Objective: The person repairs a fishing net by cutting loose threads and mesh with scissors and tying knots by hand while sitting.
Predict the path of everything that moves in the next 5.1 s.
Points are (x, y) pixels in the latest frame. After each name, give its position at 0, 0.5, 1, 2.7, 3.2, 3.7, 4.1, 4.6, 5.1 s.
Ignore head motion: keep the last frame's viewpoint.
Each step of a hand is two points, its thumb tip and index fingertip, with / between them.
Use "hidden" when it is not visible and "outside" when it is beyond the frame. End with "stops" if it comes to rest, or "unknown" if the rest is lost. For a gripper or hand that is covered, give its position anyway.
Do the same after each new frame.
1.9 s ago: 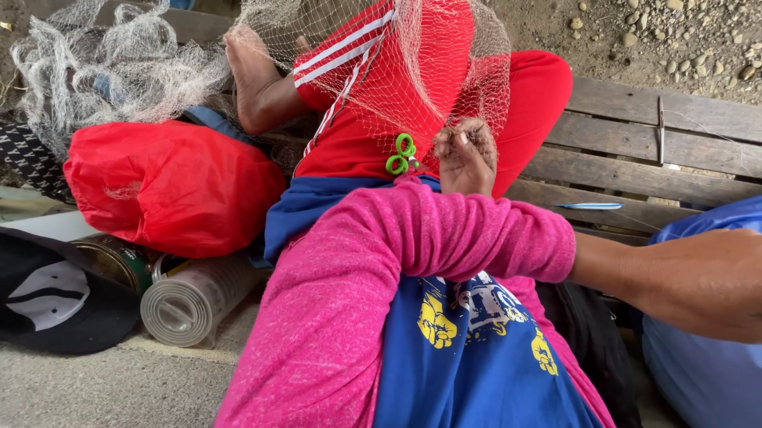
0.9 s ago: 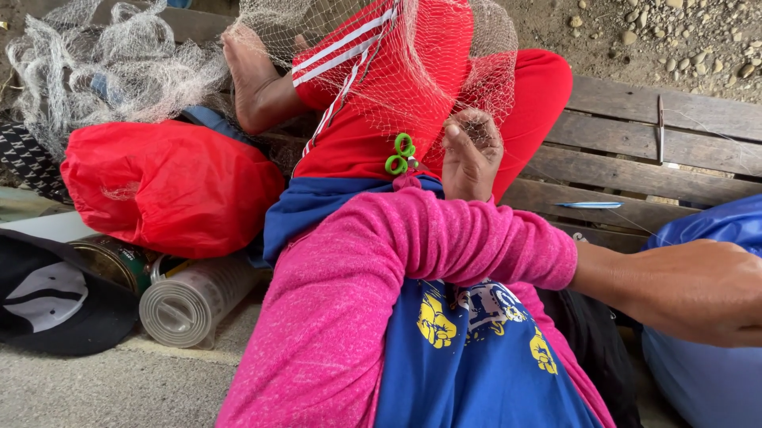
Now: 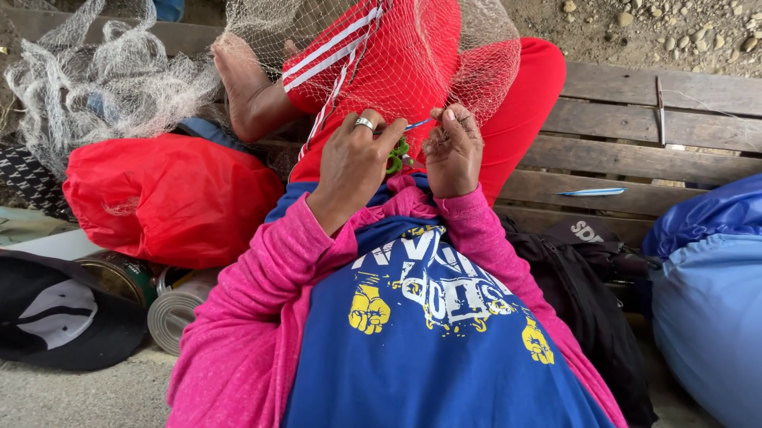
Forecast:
white mesh fishing net: (393, 53) (398, 52) (395, 47) (391, 62) (394, 61) (398, 61) (406, 62) (401, 59) (399, 56)
blue netting needle: (414, 126) (416, 123) (458, 118) (179, 44) hidden hidden hidden (417, 116) (442, 123)
left hand: (381, 141)/(401, 125) (395, 134)/(411, 120) (446, 122)/(450, 108) outside/(131, 22) unknown
right hand: (447, 115)/(449, 116) (441, 111)/(444, 114) (431, 118)/(437, 110) (411, 145)/(421, 131) (420, 135)/(438, 114) (434, 122)/(446, 110) (449, 114)/(457, 110) (445, 116)/(447, 115) (425, 123)/(428, 116)

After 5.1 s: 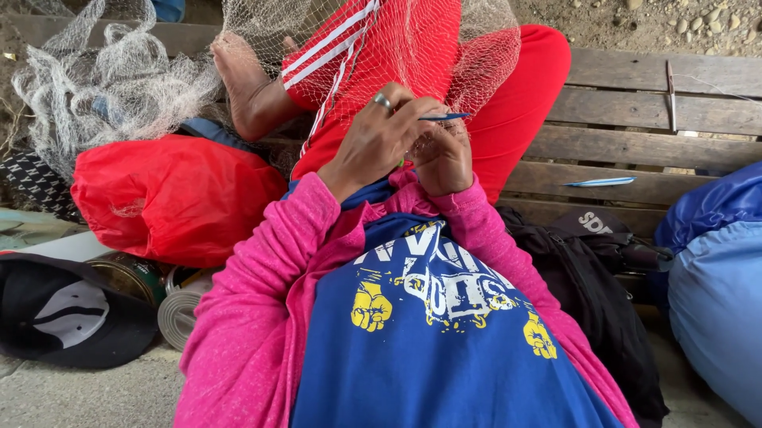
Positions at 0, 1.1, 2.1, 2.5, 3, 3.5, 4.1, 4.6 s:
blue netting needle: (441, 118) (394, 112) (731, 378) hidden hidden hidden hidden hidden
left hand: (429, 120)/(438, 104) (382, 100)/(390, 108) (681, 362)/(728, 363) (738, 338)/(751, 332) (750, 285)/(734, 277) outside/(742, 302) outside/(745, 286) (744, 250)/outside
right hand: (425, 118)/(427, 110) (433, 115)/(438, 113) (426, 113)/(430, 112) (416, 130)/(422, 128) (410, 144)/(421, 122) (418, 128)/(434, 105) (419, 123)/(437, 98) (423, 115)/(427, 97)

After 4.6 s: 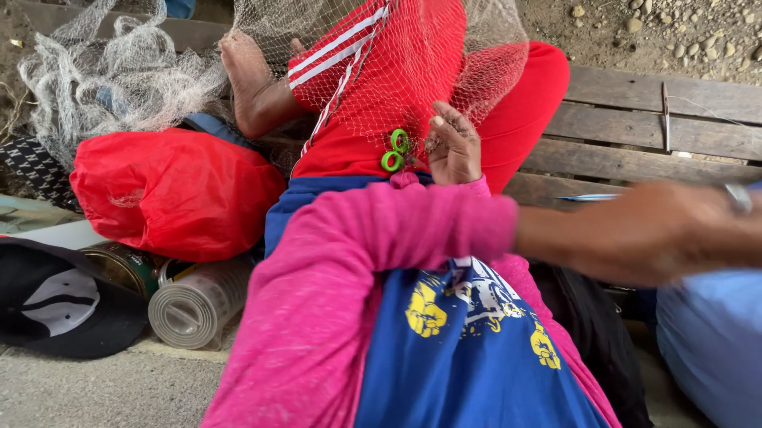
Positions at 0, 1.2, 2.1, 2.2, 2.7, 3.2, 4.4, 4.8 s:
white mesh fishing net: (401, 62) (413, 64) (415, 54) (415, 54) (413, 53) (412, 54) (410, 57) (404, 56)
green-handled scissors: (401, 153) hidden (392, 122) (392, 122) (392, 122) (388, 124) (372, 113) (375, 125)
blue netting needle: hidden (401, 193) (383, 149) (385, 150) (383, 156) (378, 156) (360, 147) (368, 156)
left hand: (746, 262)/outside (379, 174)/(383, 172) (376, 133)/(381, 100) (380, 135)/(382, 101) (370, 131)/(383, 101) (370, 138)/(379, 108) (361, 138)/(357, 98) (361, 142)/(362, 108)
right hand: (434, 120)/(438, 103) (455, 116)/(456, 113) (450, 111)/(450, 109) stops

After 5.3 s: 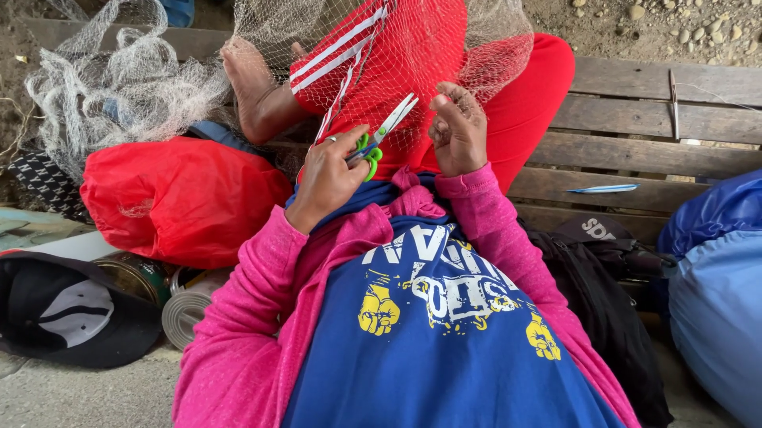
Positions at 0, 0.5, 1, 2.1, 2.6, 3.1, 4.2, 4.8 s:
white mesh fishing net: (399, 55) (400, 54) (400, 56) (393, 60) (402, 60) (401, 63) (400, 73) (393, 78)
green-handled scissors: (377, 137) (398, 142) (400, 137) (404, 136) (393, 147) (397, 135) (322, 154) (316, 151)
blue netting needle: (360, 152) (374, 135) (379, 132) (388, 132) (373, 141) (379, 146) (302, 154) (293, 152)
left hand: (364, 163)/(370, 126) (388, 161)/(400, 154) (390, 157)/(399, 149) (401, 155)/(400, 162) (383, 170)/(390, 168) (368, 146)/(387, 114) (302, 168)/(319, 138) (293, 168)/(309, 139)
right hand: (438, 99)/(444, 90) (449, 88)/(451, 94) (446, 88)/(446, 96) (438, 92)/(442, 96) (461, 91)/(458, 89) (482, 106)/(481, 102) (532, 122)/(531, 122) (501, 136)/(467, 123)

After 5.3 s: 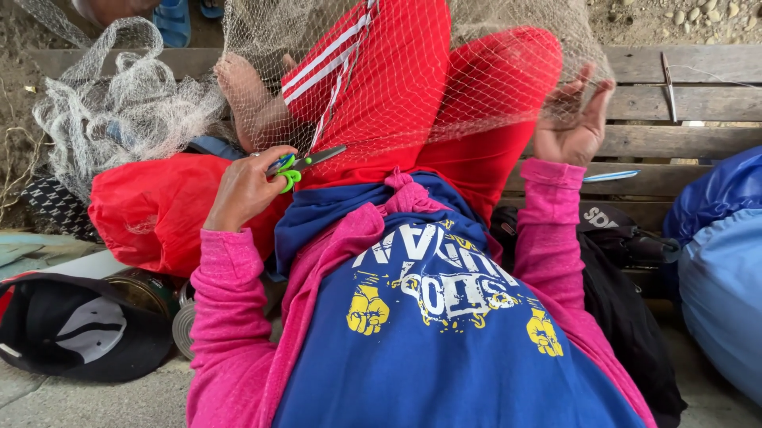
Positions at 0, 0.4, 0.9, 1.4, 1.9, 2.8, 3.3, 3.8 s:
white mesh fishing net: (405, 77) (423, 76) (426, 83) (412, 85) (412, 90) (426, 109) (378, 93) (365, 98)
green-handled scissors: (302, 163) (307, 161) (295, 153) (284, 148) (311, 158) (283, 118) (173, 111) (59, 105)
blue netting needle: (281, 165) (284, 163) (269, 156) (259, 150) (284, 158) (257, 111) hidden hidden
left hand: (279, 179)/(294, 154) (282, 175)/(299, 150) (275, 172)/(289, 143) (267, 166)/(278, 137) (290, 174)/(307, 147) (305, 113)/(285, 99) unknown
right hand: (605, 88)/(611, 81) (640, 114)/(653, 106) (612, 119)/(617, 118) (565, 132)/(565, 138) (576, 136)/(576, 143) (594, 142)/(598, 156) (554, 127)/(559, 135) (615, 152)/(612, 149)

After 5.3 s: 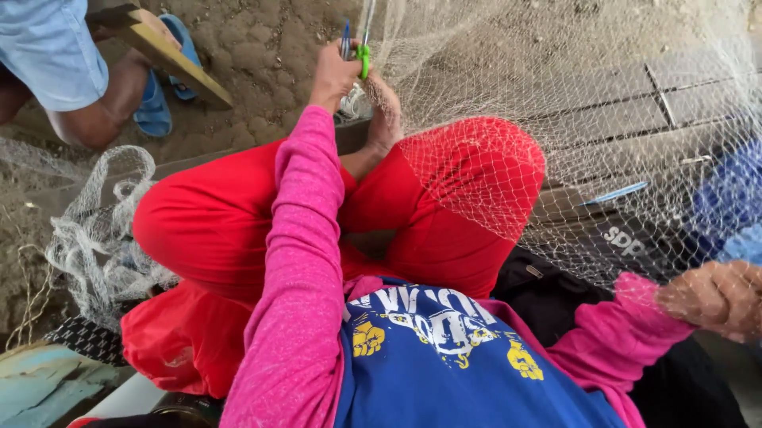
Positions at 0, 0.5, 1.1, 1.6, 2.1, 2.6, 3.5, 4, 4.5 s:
white mesh fishing net: (560, 125) (591, 134) (601, 131) (566, 140) (515, 124) (491, 130) (514, 152) (513, 151) (511, 146)
green-handled scissors: (364, 50) (428, 48) (354, 32) (369, 160) (416, 165) (432, 202) (438, 202) (433, 209) (427, 205)
blue netting needle: (345, 42) (419, 47) (333, 51) (350, 170) (404, 171) (418, 212) (423, 210) (418, 216) (410, 212)
left hand: (368, 65)/(367, 54) (427, 70)/(418, 62) (388, 53)/(370, 39) (386, 168)/(371, 146) (435, 162)/(416, 142) (435, 195)/(436, 184) (421, 206)/(440, 189) (415, 211)/(434, 196) (406, 214)/(425, 193)

